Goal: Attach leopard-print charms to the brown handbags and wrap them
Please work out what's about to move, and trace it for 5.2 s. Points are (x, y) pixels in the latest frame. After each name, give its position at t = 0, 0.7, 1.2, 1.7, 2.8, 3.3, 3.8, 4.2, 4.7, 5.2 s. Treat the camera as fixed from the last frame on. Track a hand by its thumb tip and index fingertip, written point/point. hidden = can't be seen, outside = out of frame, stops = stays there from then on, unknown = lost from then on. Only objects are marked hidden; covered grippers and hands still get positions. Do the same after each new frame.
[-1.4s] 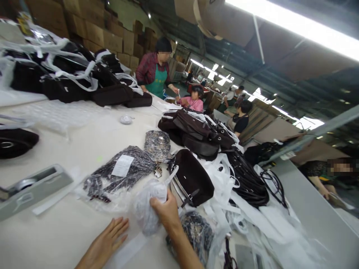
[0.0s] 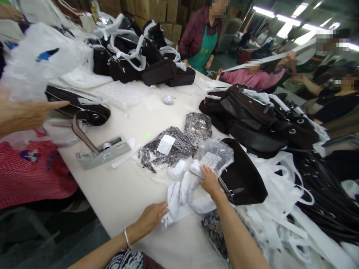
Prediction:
white tissue wrapper: (176, 198) (180, 193) (183, 188) (186, 176) (178, 177) (177, 182) stops
left hand: (168, 210)/(163, 215) (178, 182)/(171, 190) (181, 178)/(169, 182) (189, 168)/(179, 172) (184, 156)/(179, 158) (182, 171)/(178, 166) (177, 164)/(176, 161) (177, 163)/(177, 164) (183, 174)/(184, 174) (178, 172)/(180, 172)
right hand: (202, 178)/(200, 166) (187, 196)/(189, 199) (195, 178)/(197, 186) (199, 171)/(201, 179) (190, 175)/(188, 176) (192, 171)/(191, 172) (191, 175)/(194, 180) (189, 179)/(193, 179) stops

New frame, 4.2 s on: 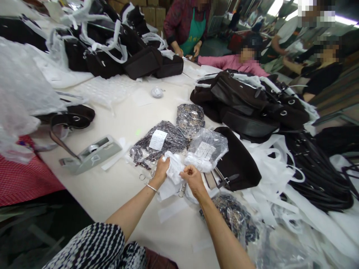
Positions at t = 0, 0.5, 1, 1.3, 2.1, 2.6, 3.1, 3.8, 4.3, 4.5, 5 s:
white tissue wrapper: (172, 175) (171, 177) (171, 176) (173, 173) (175, 170) (175, 176) (179, 170) (188, 166) (180, 176) (159, 200) hidden
left hand: (170, 158)/(170, 159) (176, 169)/(178, 168) (171, 167)/(173, 167) (172, 166)/(173, 167) (178, 166)/(175, 167) (179, 168)/(179, 163) (177, 165)/(178, 159) (190, 164)/(188, 153) (179, 179)/(180, 178) (166, 194)/(171, 189) unknown

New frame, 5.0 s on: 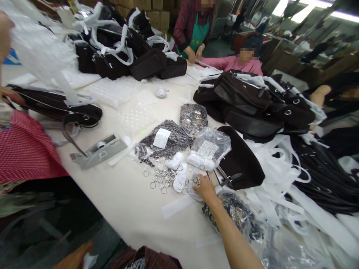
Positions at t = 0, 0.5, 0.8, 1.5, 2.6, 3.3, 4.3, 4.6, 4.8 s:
small white tissue-wrapped bundle: (176, 161) (176, 161) (176, 161) (175, 153) (196, 156) stops
small white tissue-wrapped bundle: (180, 178) (180, 178) (179, 178) (192, 154) (202, 151) stops
pile of silver metal rings: (163, 179) (163, 179) (163, 179) (163, 179) (163, 179) (171, 172) (166, 174) (167, 181) (164, 183)
right hand: (195, 185)/(196, 175) (191, 176)/(190, 170) (182, 179)/(181, 169) (200, 163)/(197, 152) (195, 167)/(195, 166) (196, 193)/(195, 185) (197, 188)/(197, 183) (186, 172)/(185, 166) (175, 175)/(177, 166)

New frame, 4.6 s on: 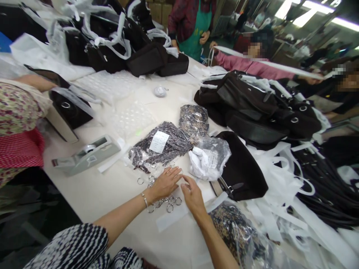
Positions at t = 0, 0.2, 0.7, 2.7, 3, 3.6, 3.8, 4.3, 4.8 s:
pile of silver metal rings: (163, 194) (160, 195) (159, 203) (148, 208) stops
left hand: (176, 186)/(181, 178) (172, 187)/(177, 177) (157, 195)/(164, 186) unknown
right hand: (184, 184)/(184, 176) (172, 186)/(175, 174) (165, 210)/(171, 193) (155, 204)/(156, 191) (156, 204)/(157, 190) (156, 202)/(156, 192) (156, 204)/(154, 196) (152, 217)/(149, 211) (157, 210)/(157, 204)

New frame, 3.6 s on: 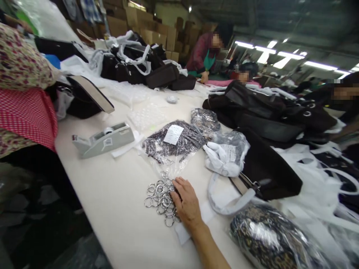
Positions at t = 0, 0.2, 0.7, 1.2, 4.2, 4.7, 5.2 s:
large clear bag of leopard-print charms: (272, 239) (272, 239) (272, 239) (272, 239) (272, 239) (269, 190) (266, 150)
small clear bag of leopard-print charms: (205, 122) (205, 122) (205, 122) (205, 122) (206, 123) (194, 128) (170, 140)
right hand: (174, 193)/(173, 182) (174, 195)/(172, 186) (171, 208)/(167, 200) (175, 205)/(175, 197) unknown

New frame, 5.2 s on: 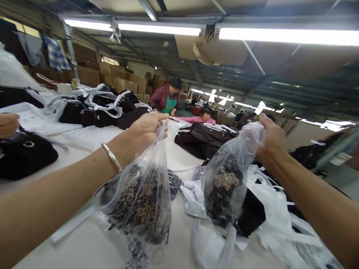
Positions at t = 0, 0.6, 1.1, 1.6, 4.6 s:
clear plastic bag of white wrapped bundles: (195, 194) (195, 194) (214, 184) stops
large clear bag of leopard-print charms: (229, 182) (190, 155) stops
small clear bag of leopard-print charms: (141, 196) (155, 225) (221, 226) (235, 232) hidden
dark brown handbag with wrapped handle: (250, 209) (250, 209) (238, 188) (242, 188) (254, 208)
left hand: (169, 117)/(166, 116) (187, 126)/(183, 131) (237, 148)/(232, 155) (222, 184)/(217, 189) outside
right hand: (274, 113)/(259, 124) (184, 239)/(180, 235) (217, 211)/(213, 203) (235, 212)/(230, 208) unknown

